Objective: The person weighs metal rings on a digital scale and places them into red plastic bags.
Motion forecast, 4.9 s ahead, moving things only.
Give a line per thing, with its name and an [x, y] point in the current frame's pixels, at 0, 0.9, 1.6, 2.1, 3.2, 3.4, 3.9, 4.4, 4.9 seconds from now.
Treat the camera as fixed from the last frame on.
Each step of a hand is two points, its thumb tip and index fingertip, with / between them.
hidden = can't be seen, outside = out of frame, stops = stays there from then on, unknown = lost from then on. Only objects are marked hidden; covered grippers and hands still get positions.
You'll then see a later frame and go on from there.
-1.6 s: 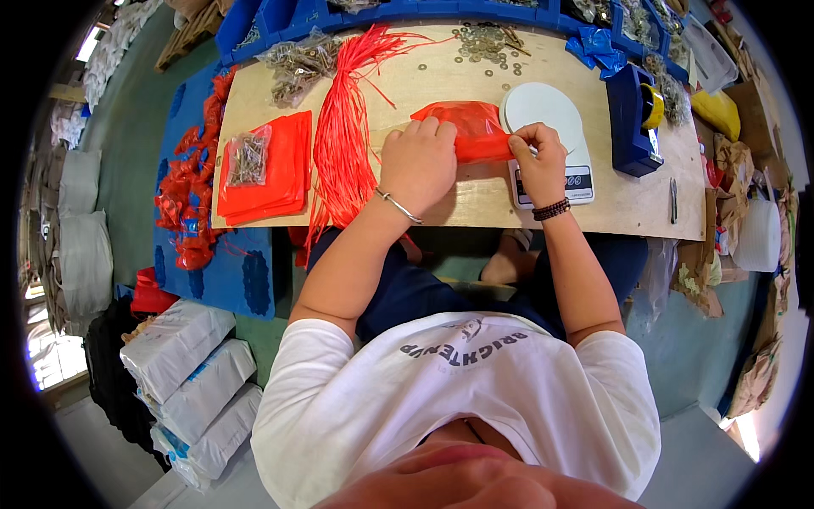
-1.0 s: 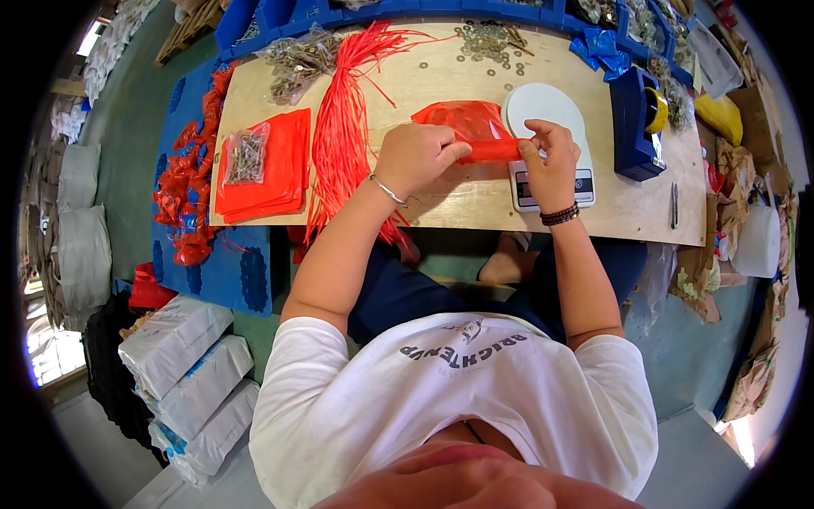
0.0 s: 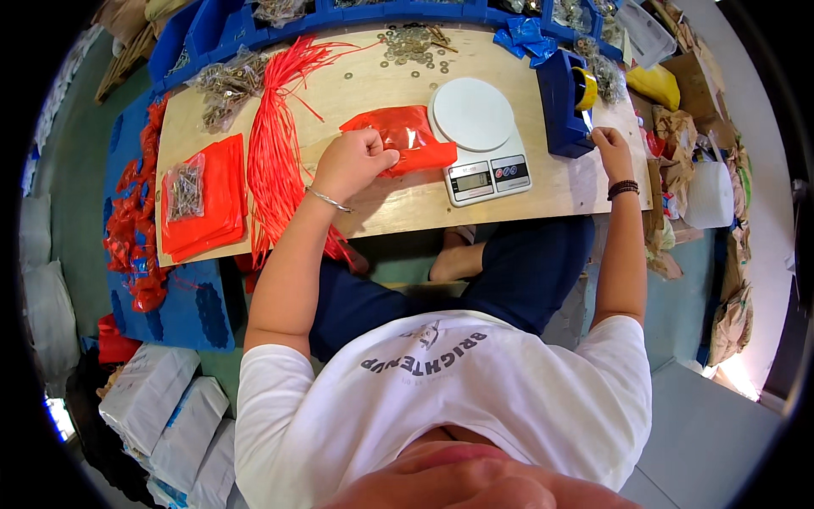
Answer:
red plastic bag filled with hardware: [401, 140] [399, 142] [396, 141] [399, 141] [395, 140] [396, 140] [393, 142] [392, 143] [380, 145]
left hand: [394, 157]/[369, 161] [392, 160]/[368, 165] [397, 160]/[373, 167] [398, 160]/[374, 168] [374, 175]/[358, 177] [374, 174]/[357, 176] [372, 174]/[356, 179] [361, 178]/[349, 181] [363, 178]/[349, 187]
right hand: [596, 127]/[599, 126] [559, 157]/[560, 160] [425, 149]/[434, 149] [453, 143]/[451, 122] [595, 131]/[593, 131] [598, 127]/[598, 129] [567, 157]/[566, 161] [504, 157]/[511, 163] [391, 159]/[408, 147]

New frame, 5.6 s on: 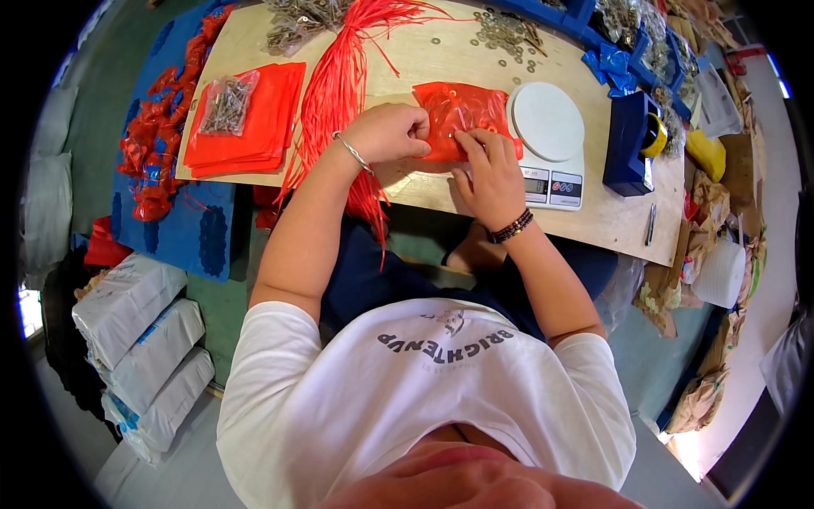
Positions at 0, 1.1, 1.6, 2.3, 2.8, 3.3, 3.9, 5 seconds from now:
red plastic bag filled with hardware: [463, 120] [465, 124] [465, 125] [465, 125] [470, 124] [474, 125] [469, 124] [440, 155]
left hand: [425, 151]/[412, 144] [435, 138]/[413, 139] [434, 139]/[413, 139] [432, 139]/[410, 140] [436, 119]/[432, 86] [457, 127]/[440, 84] [440, 155]/[444, 89] [461, 141]/[460, 93]
right hand: [462, 169]/[461, 135] [651, 176]/[650, 175] [655, 192]/[652, 191] [622, 197]/[620, 201] [498, 178]/[472, 153] [470, 181]/[448, 153] [517, 180]/[499, 153] [453, 230]/[449, 196]

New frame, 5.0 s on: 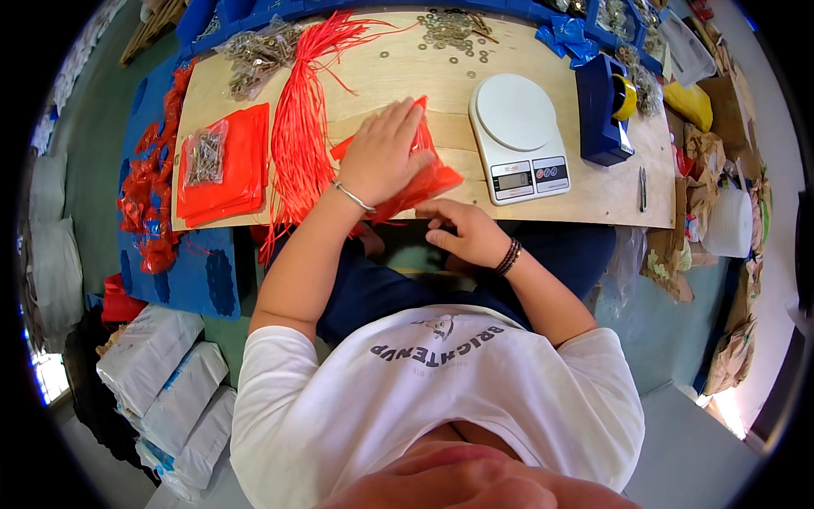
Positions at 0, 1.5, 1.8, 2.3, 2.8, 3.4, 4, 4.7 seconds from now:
red plastic bag filled with hardware: [404, 165] [420, 158] [425, 158] [422, 155] [422, 153] [421, 143] [422, 146] [425, 149]
small blue packet: hidden [543, 38] [520, 34] [430, 137] stops
long strip of clear tape: hidden hidden hidden hidden hidden hidden [656, 194] [591, 199]
left hand: [423, 148]/[413, 101] [462, 142]/[456, 96] [461, 135]/[456, 94] [379, 90]/[380, 83] [466, 182]/[456, 127] [466, 170]/[454, 117] [445, 176]/[446, 127] [600, 134]/[599, 156]
right hand: [432, 236]/[422, 204] [545, 38]/[549, 36] [525, 40]/[523, 32] [445, 159]/[438, 133] [463, 193]/[467, 164] [618, 145]/[628, 135] [662, 201]/[658, 197] [583, 242]/[580, 244]

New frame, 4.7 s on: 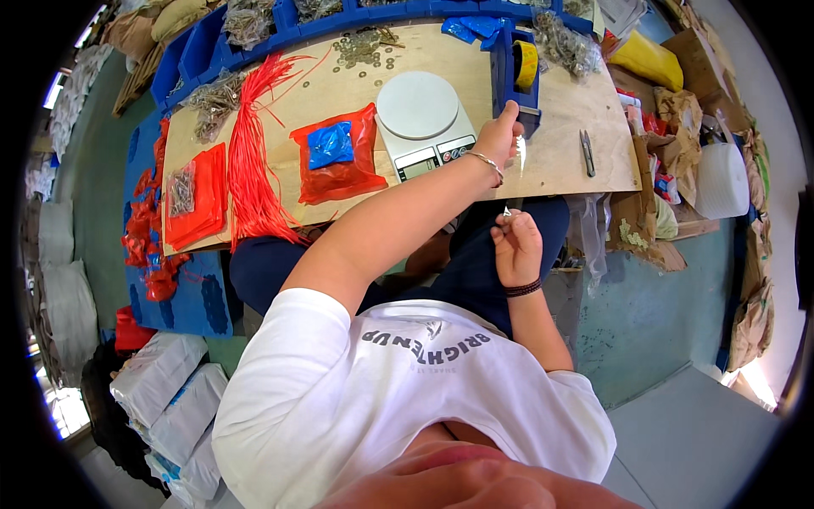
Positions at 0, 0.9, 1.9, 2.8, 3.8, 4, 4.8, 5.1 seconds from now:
red ribbon strand: hidden hidden [311, 72] [311, 72] [311, 72] [311, 72] [329, 76] [330, 126]
long strip of clear tape: [516, 172] [491, 204] [337, 153] [332, 156] [335, 146] stops
left hand: [516, 104]/[523, 128] [525, 122]/[514, 130] [306, 143]/[276, 136] [295, 163]/[279, 152] [320, 168]/[304, 145] [317, 103]/[305, 89] [325, 81]/[323, 81] [332, 130]/[337, 119]
right hand: [516, 218]/[513, 221] [484, 237]/[486, 243] [396, 153]/[388, 128] [391, 111]/[381, 99] [379, 113]/[372, 103] [376, 117]/[369, 108] [376, 130]/[367, 127] [379, 128]/[372, 128]

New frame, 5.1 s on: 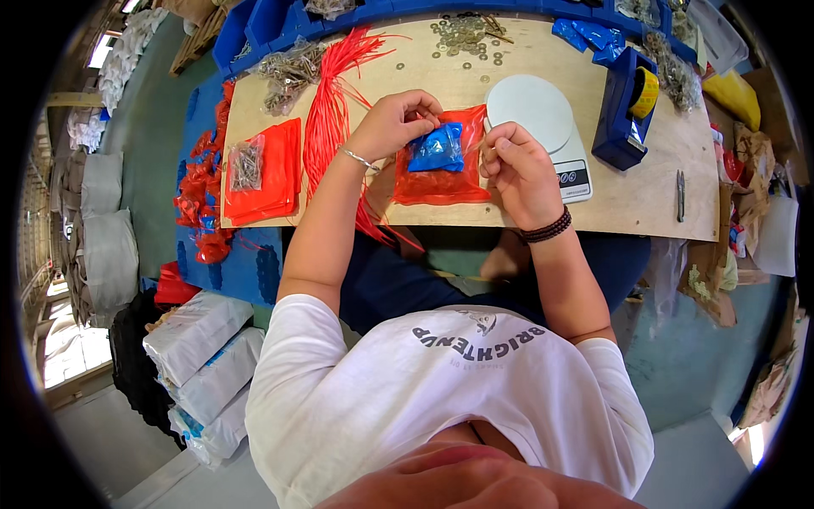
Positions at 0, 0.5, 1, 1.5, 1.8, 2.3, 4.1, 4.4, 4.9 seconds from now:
red plastic bag filled with hardware: [441, 158] [441, 158] [441, 158] [442, 159] [434, 165] [426, 165] [434, 158] [435, 158] [422, 161]
small blue packet: [435, 148] [435, 148] [435, 148] [435, 156] [420, 180] [423, 176] [438, 149] [439, 149] [421, 153]
red ribbon strand: [430, 120] [430, 134] [435, 135] [418, 141] [396, 172] [410, 169] [420, 129] [421, 129] [407, 132]
left hand: [433, 125]/[438, 113] [425, 134]/[443, 117] [444, 108]/[448, 91] [470, 106]/[465, 110] [437, 111]/[436, 118] [444, 109]/[444, 115] [445, 152]/[438, 111] [449, 153]/[440, 110] [397, 117]/[388, 90]
right hand: [498, 141]/[490, 139] [505, 137]/[500, 136] [490, 158]/[497, 141] [483, 161]/[495, 143] [499, 159]/[509, 147] [442, 166]/[457, 132] [637, 181]/[628, 182] [619, 163]/[618, 168] [596, 179]/[592, 192]

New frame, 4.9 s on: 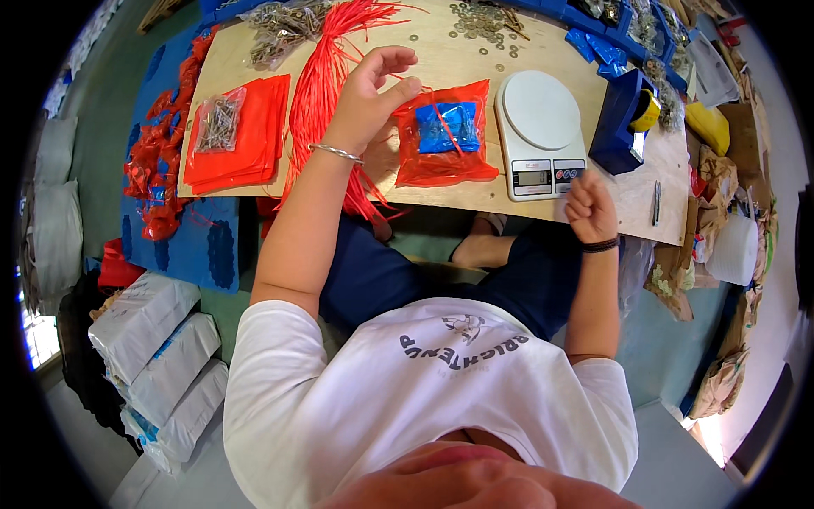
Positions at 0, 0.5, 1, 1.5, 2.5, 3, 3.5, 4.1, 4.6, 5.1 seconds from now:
red plastic bag filled with hardware: [445, 136] [445, 136] [443, 135] [439, 133] [444, 132] [449, 133] [447, 132] [447, 132] [445, 133] [459, 126]
small blue packet: [448, 127] [448, 127] [445, 127] [446, 125] [448, 124] [450, 124] [447, 124] [446, 124] [446, 124] [468, 126]
red ribbon strand: [432, 102] [432, 102] [434, 101] [432, 101] [435, 104] [434, 105] [433, 104] [433, 103] [432, 104] [429, 78]
left hand: [421, 85]/[411, 57] [436, 151]/[428, 115] [409, 137]/[406, 116] [424, 141]/[416, 89] [420, 135]/[423, 88] [433, 149]/[431, 89] [426, 148]/[428, 85] [425, 149]/[428, 86] [425, 150]/[425, 89] [476, 160]/[477, 95]
right hand: [595, 179]/[589, 189] [464, 173]/[466, 167] [445, 158]/[456, 128] [453, 155]/[470, 110] [463, 150]/[479, 103] [644, 155]/[658, 151] [644, 150]/[643, 152] [617, 169]/[616, 174] [608, 179]/[609, 189] [500, 141]/[505, 146]

